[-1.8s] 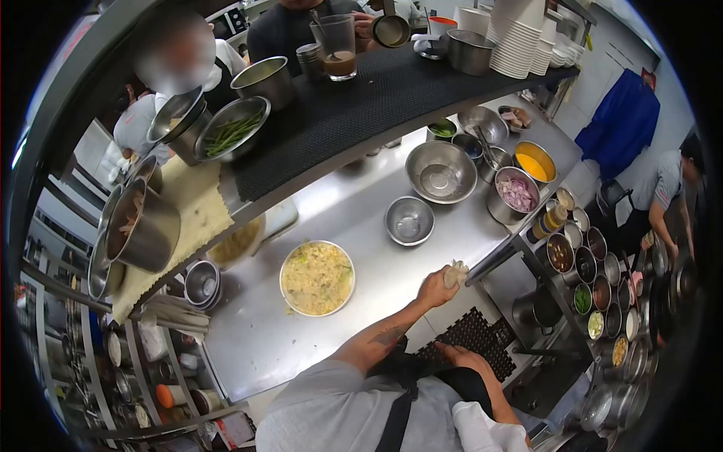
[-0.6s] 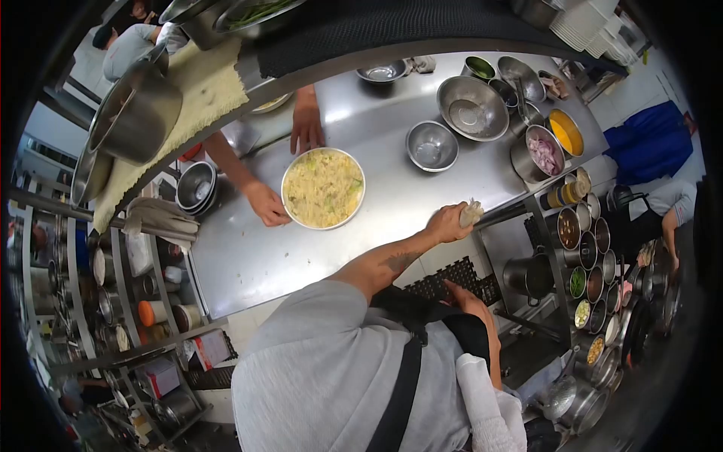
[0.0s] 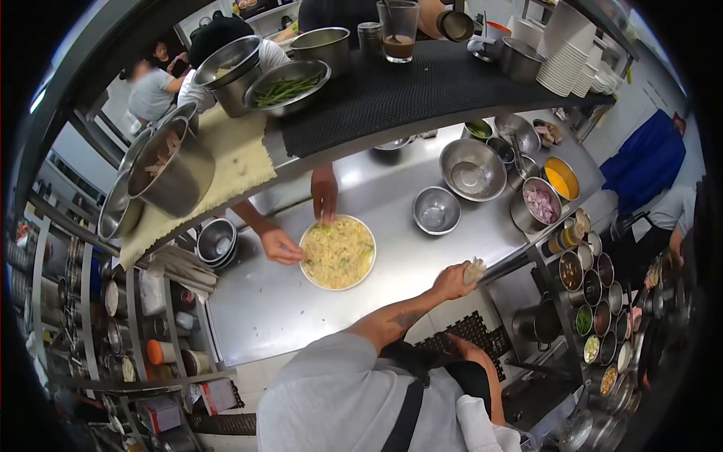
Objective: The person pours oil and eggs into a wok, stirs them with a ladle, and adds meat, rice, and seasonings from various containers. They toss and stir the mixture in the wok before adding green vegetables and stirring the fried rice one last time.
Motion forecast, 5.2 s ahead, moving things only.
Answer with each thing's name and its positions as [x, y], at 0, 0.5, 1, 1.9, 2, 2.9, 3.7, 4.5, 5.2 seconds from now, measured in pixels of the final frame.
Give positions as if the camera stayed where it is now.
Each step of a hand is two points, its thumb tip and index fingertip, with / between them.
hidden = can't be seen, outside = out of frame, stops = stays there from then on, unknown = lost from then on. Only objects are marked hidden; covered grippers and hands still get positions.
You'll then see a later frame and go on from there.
small beige cloth: [474, 271] [474, 271] [476, 269] [555, 427] stops
steel ladle with wooden handle: hidden hidden outside [617, 437] [623, 420] outside outside [593, 187] [591, 203]
left hand: [473, 278]/[469, 262] [476, 278]/[473, 265] [493, 280]/[494, 272] [561, 430]/[569, 421] [564, 430]/[572, 421] [562, 428]/[569, 422] [561, 394]/[565, 384] [517, 241]/[512, 239] [438, 223]/[437, 225]
right hand: [447, 353]/[455, 330] [456, 357]/[461, 336] outside [601, 448]/[598, 448] [610, 431]/[607, 434] outside outside [610, 222]/[608, 212] [604, 217]/[601, 217]

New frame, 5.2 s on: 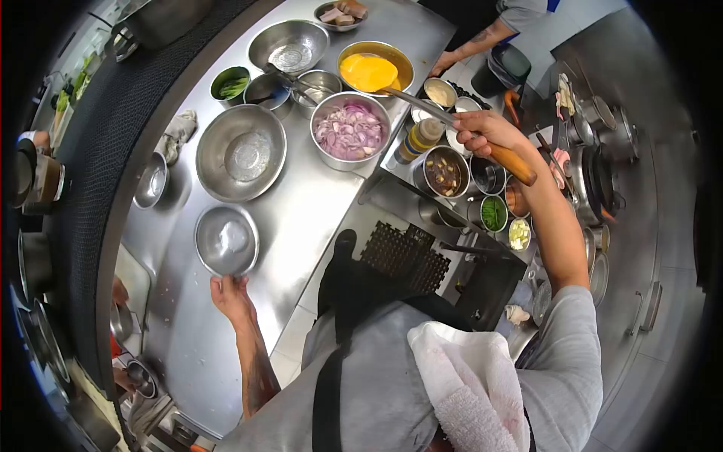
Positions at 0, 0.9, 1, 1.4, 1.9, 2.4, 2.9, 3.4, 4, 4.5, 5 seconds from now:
steel ladle with wooden handle: [424, 106] [466, 88] [476, 82] [504, 99] [467, 95] [524, 125] [618, 367] [572, 429] [554, 415] [548, 399] [529, 415]
small empty steel bowl: [226, 240] [307, 54] [323, 49] [387, 55] [371, 65] [385, 54] [575, 213] [583, 380] [588, 385] [578, 313] [276, 261]
left hand: [227, 272]/[226, 278] [292, 66]/[289, 75] [310, 56]/[306, 64] [369, 54]/[367, 55] [349, 68]/[349, 68] [364, 55]/[365, 55] [556, 188]/[555, 188] [580, 347]/[578, 347] [580, 358]/[579, 359] [555, 281]/[553, 284] [299, 272]/[299, 268]
right hand: [459, 121]/[453, 121] [495, 98]/[492, 99] [507, 88]/[499, 92] [527, 102]/[512, 98] [496, 103]/[492, 106] [528, 124]/[523, 126] [604, 344]/[600, 331] [561, 431]/[561, 425] [529, 416]/[537, 418] [520, 408]/[530, 406] [505, 336]/[512, 322]

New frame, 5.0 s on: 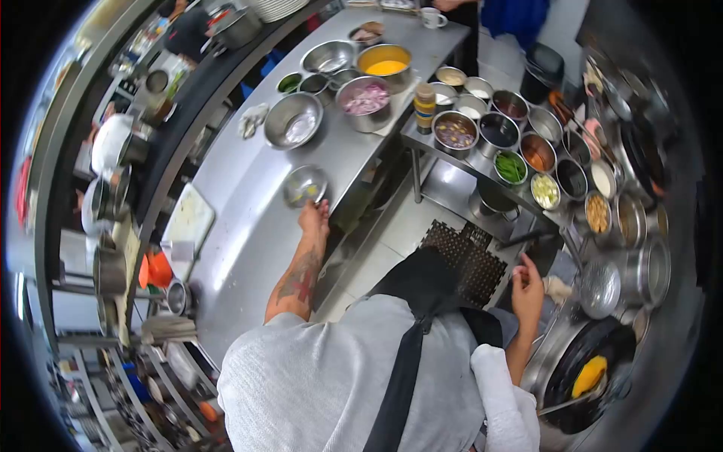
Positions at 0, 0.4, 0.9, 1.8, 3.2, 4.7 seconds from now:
steel ladle with wooden handle: [563, 405] [563, 405] [563, 405] [581, 418] [623, 387] [651, 307]
small empty steel bowl: [305, 188] [227, 191] [227, 191] hidden hidden hidden
perforated steel skimmer: [600, 287] [600, 287] [600, 287] [600, 287] [599, 289] [636, 286]
left hand: [320, 195]/[322, 196] [389, 239]/[388, 220] [439, 254]/[445, 242] [512, 339]/[517, 333] [578, 250]/[576, 236] [635, 267]/[629, 270]
right hand: [516, 269]/[523, 252] [474, 258]/[476, 246] [506, 318]/[503, 316] [563, 407]/[560, 408] [590, 385]/[589, 388] [630, 317]/[630, 321]

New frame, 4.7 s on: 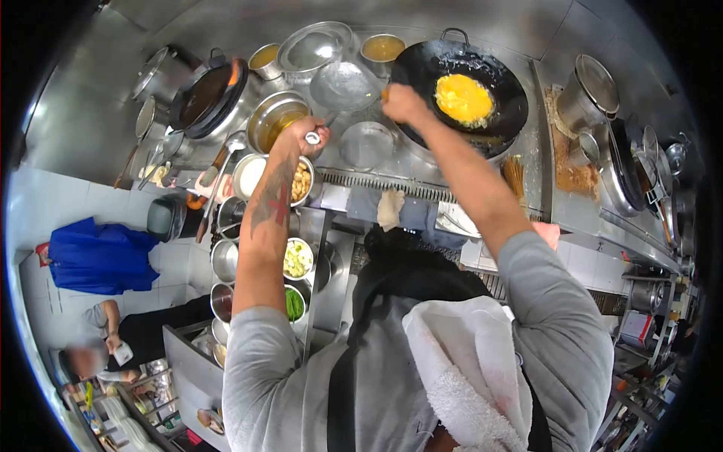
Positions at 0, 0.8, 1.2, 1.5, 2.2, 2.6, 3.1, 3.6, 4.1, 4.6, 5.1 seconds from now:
steel ladle with wooden handle: [367, 79] [563, 165] [492, 130] [503, 118] [527, 148] [517, 159] [519, 138] [508, 117] [501, 118] [511, 134] [514, 147]
perforated steel skimmer: [345, 87] [375, 145] stops
left hand: [327, 119]/[335, 127] [402, 189]/[386, 178] [490, 149]/[485, 145] [510, 201]/[510, 185] [446, 259]/[443, 266] [406, 262]/[401, 262] [388, 268]/[383, 270] [381, 272]/[381, 270] [497, 211]/[487, 209] [500, 149]/[494, 145] [491, 165]/[488, 157]
right hand: [388, 102]/[391, 95] [554, 218]/[555, 216] [516, 167]/[514, 156] [510, 157]/[513, 143] [529, 198]/[529, 184] [527, 199]/[522, 191] [521, 182]/[521, 167] [511, 157]/[517, 140] [507, 157]/[512, 143] [535, 171]/[531, 163] [541, 191]/[534, 181]

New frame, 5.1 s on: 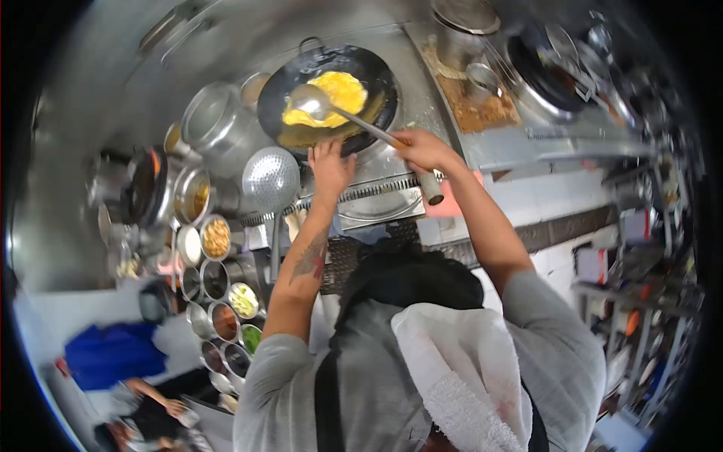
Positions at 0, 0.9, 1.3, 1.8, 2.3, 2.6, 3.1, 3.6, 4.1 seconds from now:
small beige cloth: [295, 224] [295, 224] [295, 224] [297, 224] [299, 225] [300, 225] [302, 220] [329, 157] [330, 172]
steel ladle with wooden handle: [361, 123] [341, 132] [336, 123] [344, 125] [351, 129] [337, 113] [327, 118] [325, 127] [379, 133]
black wok: [327, 98] [323, 100] [322, 100] [324, 99] [322, 102] [322, 102] [322, 102] [319, 102] [320, 113]
left hand: [348, 152]/[344, 146] [348, 172]/[342, 169] [347, 175]/[341, 173] [354, 176]/[346, 172] [296, 188]/[289, 191] [300, 212]/[280, 220] [303, 215]/[299, 218] [314, 140]/[328, 141] [317, 149]/[325, 149]
right hand: [398, 151]/[393, 145] [376, 153]/[371, 140] [376, 154]/[373, 137] [388, 158]/[381, 139] [388, 157]/[383, 141] [362, 142]/[363, 126] [356, 144]/[357, 131] [361, 166]/[363, 150] [457, 158]/[437, 131]

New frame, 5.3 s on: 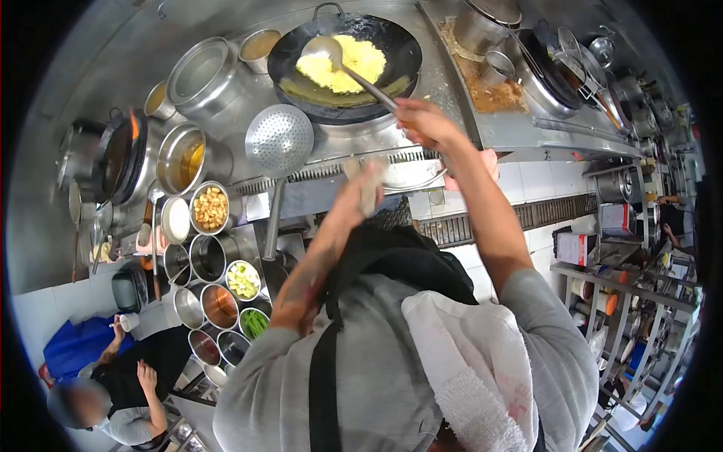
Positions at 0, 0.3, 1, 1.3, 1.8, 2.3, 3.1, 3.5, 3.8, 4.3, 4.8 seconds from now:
small beige cloth: [366, 186] [357, 183] [356, 112] [364, 103] [361, 114] [315, 185] stops
steel ladle with wooden handle: [368, 86] [373, 70] [428, 74] [435, 91] [411, 64] [389, 93] [411, 85] [411, 85] [411, 85] hidden hidden
black wok: [345, 64] [345, 64] [357, 63] [366, 65] [347, 67] stops
steel bowl of chopped meat: hidden hidden hidden hidden hidden hidden hidden hidden outside outside [400, 409]
left hand: [370, 162]/[381, 169] [354, 174]/[372, 167] [352, 94]/[358, 97] [358, 86]/[366, 88] [355, 99]/[363, 101] [318, 180]/[302, 187] [490, 171]/[487, 156] [480, 215]/[505, 231] [387, 315]/[351, 330] [443, 449]/[444, 441] [415, 406]/[415, 403]
right hand: [402, 111]/[395, 102] [398, 105]/[397, 91] [481, 117]/[464, 95] [514, 123]/[487, 104] [473, 113]/[456, 85] [430, 123]/[426, 116] [412, 177]/[410, 171] [350, 253]/[352, 250] [405, 367]/[399, 367] [429, 304]/[422, 300] [404, 294]/[395, 283]

